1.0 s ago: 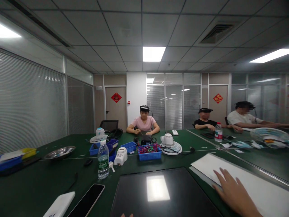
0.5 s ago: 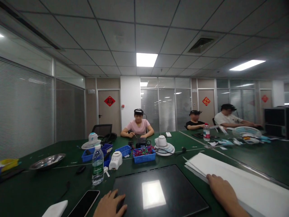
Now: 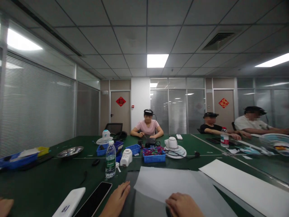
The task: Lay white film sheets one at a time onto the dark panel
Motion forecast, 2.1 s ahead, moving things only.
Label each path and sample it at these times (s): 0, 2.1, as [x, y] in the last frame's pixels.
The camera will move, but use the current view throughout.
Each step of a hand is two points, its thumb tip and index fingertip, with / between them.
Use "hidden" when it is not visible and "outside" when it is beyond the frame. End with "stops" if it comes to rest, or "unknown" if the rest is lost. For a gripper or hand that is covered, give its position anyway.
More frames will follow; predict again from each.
left hand: [129, 188]/[131, 184] [133, 198]/[132, 185]

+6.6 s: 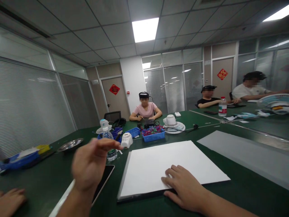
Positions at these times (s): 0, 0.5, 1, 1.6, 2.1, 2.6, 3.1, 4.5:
dark display panel: [149, 195] [149, 195] [149, 195] [149, 195] hidden hidden hidden [172, 174]
opaque white film sheet: [169, 168] [171, 166] [166, 169] [166, 168] [166, 168] [166, 168] [166, 168] [168, 158]
translucent film sheet: [248, 156] [248, 156] [248, 156] [257, 160] [208, 168] [191, 165] [176, 167] [170, 158]
right hand: [166, 194]/[164, 184] [170, 194]/[161, 183] [174, 172]/[168, 164] [216, 149]/[215, 149] [170, 177]/[165, 166] [177, 165]/[182, 168] [176, 187]/[169, 172] [183, 182]/[171, 176]

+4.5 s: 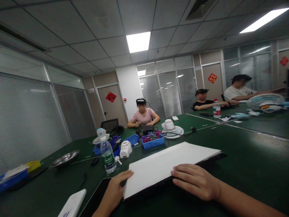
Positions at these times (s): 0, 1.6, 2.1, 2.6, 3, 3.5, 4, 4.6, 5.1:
dark display panel: [174, 181] [196, 167] [180, 174] [167, 171] stops
translucent film sheet: hidden hidden hidden hidden [246, 153] [176, 168] [170, 169] stops
opaque white film sheet: [169, 164] [242, 141] [242, 141] [242, 141] [242, 141] [242, 141] [248, 141] [213, 167] [173, 168]
translucent film sheet: [171, 164] hidden hidden hidden hidden hidden hidden [259, 141] [259, 141]
left hand: [131, 183]/[134, 173] [125, 179]/[129, 172] [134, 183]/[135, 172] unknown
right hand: [185, 188]/[173, 182] [219, 175]/[208, 162] unknown

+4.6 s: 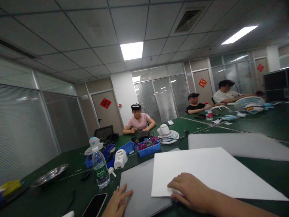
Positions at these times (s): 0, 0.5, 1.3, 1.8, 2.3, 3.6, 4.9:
opaque white film sheet: [208, 174] [168, 179] [163, 179] [165, 181] stops
translucent film sheet: [239, 145] [239, 145] [239, 145] [239, 145] [239, 145] [220, 178] [165, 180]
left hand: [127, 201]/[131, 192] [126, 198]/[128, 185] stops
right hand: [174, 191]/[174, 189] [175, 194]/[172, 192] [181, 190]/[171, 186] [191, 167]/[185, 163] [193, 165]/[187, 159] [174, 187]/[177, 187] [194, 157]/[190, 149]

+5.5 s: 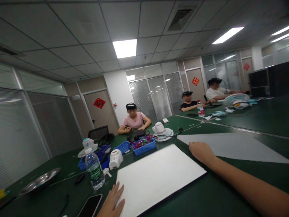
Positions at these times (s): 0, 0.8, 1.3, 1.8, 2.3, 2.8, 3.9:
dark display panel: hidden hidden hidden hidden hidden [163, 190] [158, 187]
translucent film sheet: [233, 146] [194, 175] [164, 173] [159, 175] [159, 176] [158, 174] [152, 174]
left hand: [123, 200]/[123, 187] [122, 198]/[123, 186] [124, 198]/[123, 185] [122, 199]/[123, 186] [122, 198]/[124, 186] [115, 196]/[120, 184] [118, 200]/[125, 185]
right hand: [189, 150]/[192, 149] [167, 181]/[174, 181] [167, 200]/[160, 180] [168, 195]/[166, 189] [168, 208]/[162, 187] [170, 203]/[171, 202] [168, 183]/[164, 179]

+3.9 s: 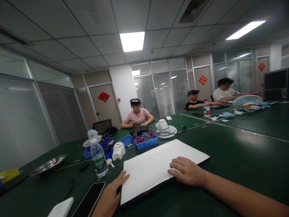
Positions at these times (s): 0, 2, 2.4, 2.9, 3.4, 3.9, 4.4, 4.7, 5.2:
dark display panel: [163, 181] [179, 179] [169, 177] [170, 179] [170, 179] [170, 179] [170, 179] [170, 179] hidden
translucent film sheet: hidden [225, 163] [225, 163] [229, 163] [170, 171] [167, 176] stops
opaque white film sheet: [160, 167] [242, 141] stops
translucent film sheet: hidden hidden hidden hidden hidden hidden hidden [249, 161] [204, 171]
left hand: [123, 188]/[130, 175] [110, 175]/[119, 172] [124, 185]/[126, 179] [125, 184]/[126, 177] [127, 183]/[127, 175] [127, 185]/[128, 175] [127, 183]/[128, 178] [126, 184]/[128, 177] [127, 181]/[127, 175]
right hand: [174, 177]/[170, 173] [184, 202]/[170, 193] [172, 202]/[168, 195] [188, 151]/[190, 152] [163, 207]/[158, 201] [172, 180]/[166, 166] [212, 145]/[215, 141] [203, 147]/[205, 145] [175, 188]/[175, 188]

